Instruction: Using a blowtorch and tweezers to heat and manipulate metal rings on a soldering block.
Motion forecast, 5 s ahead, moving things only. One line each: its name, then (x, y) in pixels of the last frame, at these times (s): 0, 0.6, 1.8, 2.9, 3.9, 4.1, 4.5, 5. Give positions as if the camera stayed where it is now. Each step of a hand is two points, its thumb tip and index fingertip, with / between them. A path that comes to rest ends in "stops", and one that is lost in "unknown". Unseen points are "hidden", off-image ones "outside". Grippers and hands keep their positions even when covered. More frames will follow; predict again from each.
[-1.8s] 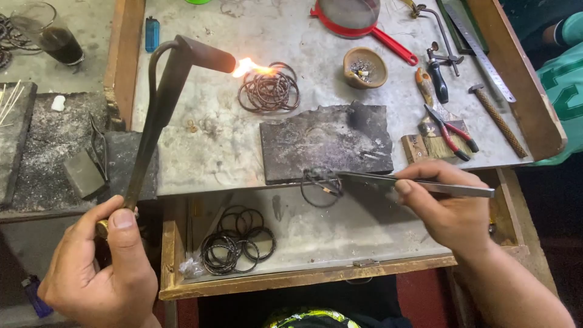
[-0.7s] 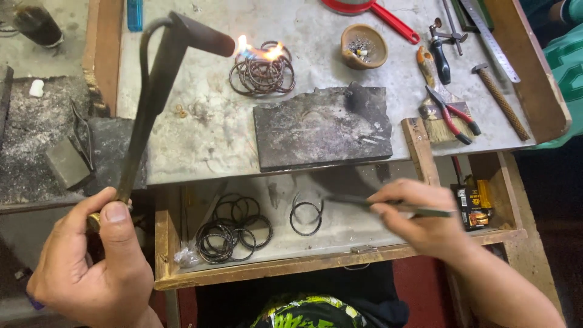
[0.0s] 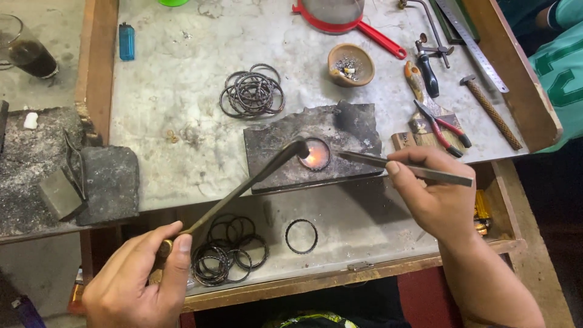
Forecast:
gas blowtorch: (237, 193) (237, 193) (271, 186) (284, 170) (270, 186) (259, 194) (279, 180) (266, 160)
long metal tweezers: (405, 169) (390, 150) (388, 203) (388, 212) stops
left hand: (184, 234)/(179, 225) (178, 234)/(176, 227) (216, 224)/(212, 216) (233, 201)/(228, 197) (216, 223)/(212, 215) (207, 231)/(202, 222) (232, 214)/(226, 207) (224, 193)/(218, 188)
right hand: (392, 164)/(391, 157) (376, 153)/(375, 149) (387, 207)/(385, 204) (385, 213)/(383, 210) (389, 214)/(388, 209) stops

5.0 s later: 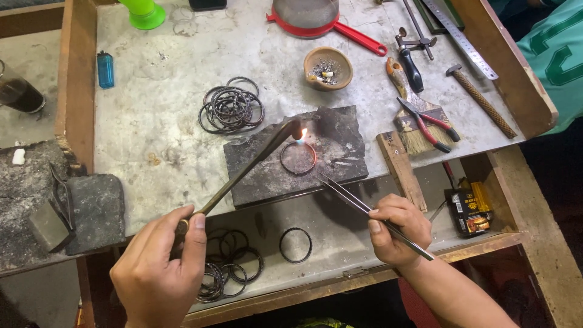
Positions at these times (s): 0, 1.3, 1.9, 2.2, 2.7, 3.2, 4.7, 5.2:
gas blowtorch: (239, 178) (227, 180) (221, 209) (214, 201) (227, 191) (214, 211) (237, 206) (232, 214)
long metal tweezers: (376, 217) (376, 214) (375, 214) (373, 213) (367, 206) (367, 205) (378, 207) (379, 206)
left hand: (197, 216)/(191, 211) (182, 224)/(176, 218) (168, 263)/(168, 254) (164, 250)/(163, 244) (182, 235)/(178, 226) (162, 263)/(164, 256) (191, 247)/(188, 241) (184, 256)/(182, 248)
right hand: (375, 219)/(374, 214) (375, 217)/(374, 212) (373, 215)/(372, 211) (374, 215)/(372, 210) (363, 211)/(365, 202) (364, 211)/(367, 202) (379, 209)/(377, 204) (382, 208)/(381, 204)

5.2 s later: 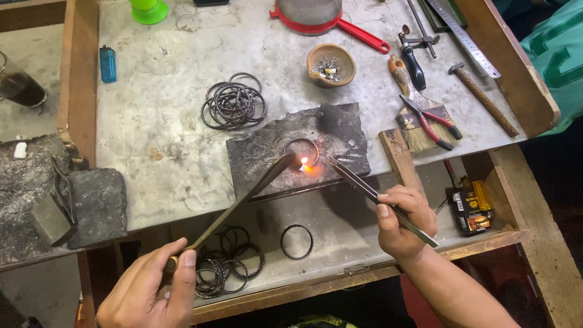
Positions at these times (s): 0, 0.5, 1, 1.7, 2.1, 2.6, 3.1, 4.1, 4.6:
gas blowtorch: (235, 208) (250, 199) (247, 172) (143, 182) (132, 175) (155, 173) (241, 198) (257, 198) (245, 205)
long metal tweezers: (382, 201) (384, 202) (386, 201) (370, 202) (351, 189) (391, 171) (386, 208) stops
left hand: (187, 249)/(185, 241) (203, 239)/(199, 233) (204, 212)/(200, 207) (116, 251)/(118, 245) (119, 238)/(109, 240) (125, 241)/(125, 238) (195, 239)/(191, 233) (210, 239)/(206, 233) (196, 248)/(196, 240)
right hand: (385, 204)/(383, 200) (387, 204)/(385, 200) (388, 203)/(386, 199) (364, 205)/(367, 198) (342, 192)/(342, 185) (386, 168)/(382, 166) (378, 207)/(379, 203) (379, 206)/(380, 202) (385, 207)/(384, 202)

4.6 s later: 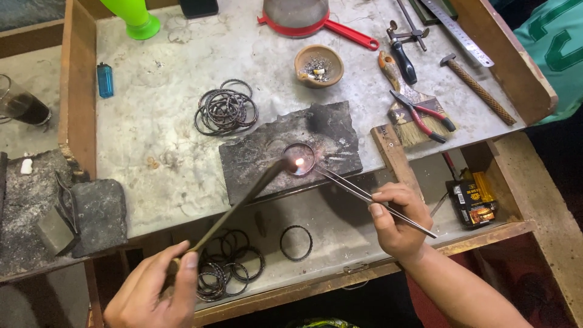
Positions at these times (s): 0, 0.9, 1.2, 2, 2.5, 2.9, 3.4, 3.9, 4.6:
gas blowtorch: (235, 208) (218, 186) (200, 205) (219, 221) (220, 219) (238, 216) (211, 206) (210, 207) (233, 183)
left hand: (187, 252)/(189, 245) (178, 229)/(173, 225) (155, 252)/(153, 244) (173, 269)/(170, 259) (173, 267)/(172, 259) (189, 266)/(184, 256) (169, 253)/(165, 246) (168, 255)/(162, 247) (193, 224)/(189, 218)
right hand: (377, 204)/(376, 199) (377, 205)/(378, 201) (381, 207)/(382, 202) stops

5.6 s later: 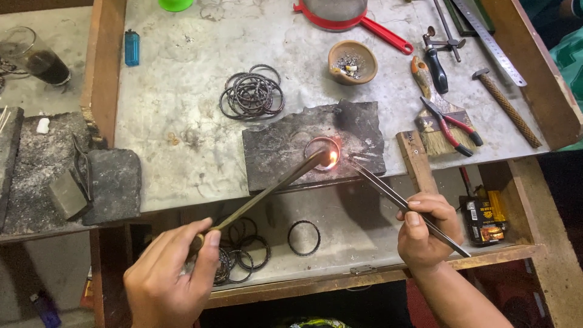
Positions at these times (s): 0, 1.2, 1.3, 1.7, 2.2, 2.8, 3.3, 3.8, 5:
gas blowtorch: (264, 194) (267, 200) (279, 192) (237, 199) (116, 181) outside (11, 232) (87, 186) (251, 171)
long metal tweezers: (407, 208) (413, 207) (413, 207) (408, 203) (398, 161) (383, 179) (342, 229) (421, 187) (385, 187)
dark metal bangle ring: (322, 153) (322, 153) (322, 153) (322, 153) (320, 153) (297, 162) (299, 234) (314, 165) (324, 141)
dark metal bangle ring: (303, 238) (303, 238) (303, 238) (303, 238) (303, 238) (303, 238) (303, 238) (315, 168) (324, 142)
left hand: (213, 233)/(208, 223) (219, 239)/(215, 229) (228, 231)/(223, 223) (195, 244)/(189, 229) (108, 247)/(101, 244) (11, 288)/(40, 280) (40, 283)/(59, 274) (97, 290)/(77, 255) (209, 211)/(202, 203)
right hand: (413, 212)/(413, 208) (419, 211)/(419, 208) (421, 211)/(420, 208) (408, 204)/(410, 199) (386, 159)/(387, 155) (363, 179)/(359, 175) (337, 232)/(336, 226) (390, 179)/(390, 172) (378, 190)/(382, 180)

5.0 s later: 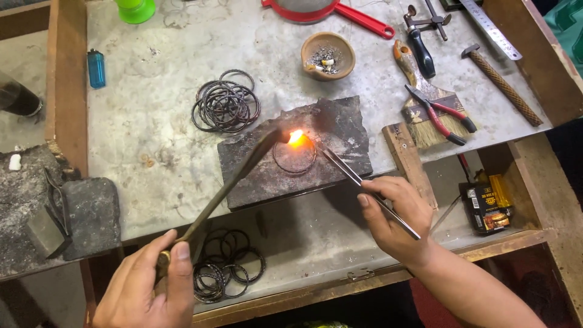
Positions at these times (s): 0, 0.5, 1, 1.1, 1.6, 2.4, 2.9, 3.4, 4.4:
gas blowtorch: (223, 193) (236, 218) (136, 192) (130, 192) (221, 213) (206, 224) (208, 213) (214, 215) (245, 216)
long metal tweezers: (370, 192) (371, 224) (377, 208) (377, 203) (370, 217) (364, 219) stops
left hand: (179, 244)/(174, 233) (184, 264)/(184, 247) (113, 279)/(111, 256) (107, 271)/(106, 257) (182, 259)/(182, 254) (174, 272)/(170, 262) (175, 263)/(173, 253) (181, 262)/(180, 254) (207, 255)/(202, 251)
right hand: (363, 197)/(366, 185) (367, 227)/(365, 220) (372, 210)/(373, 203) (374, 206)/(374, 199) (363, 217)/(363, 211) (360, 223)/(362, 212) stops

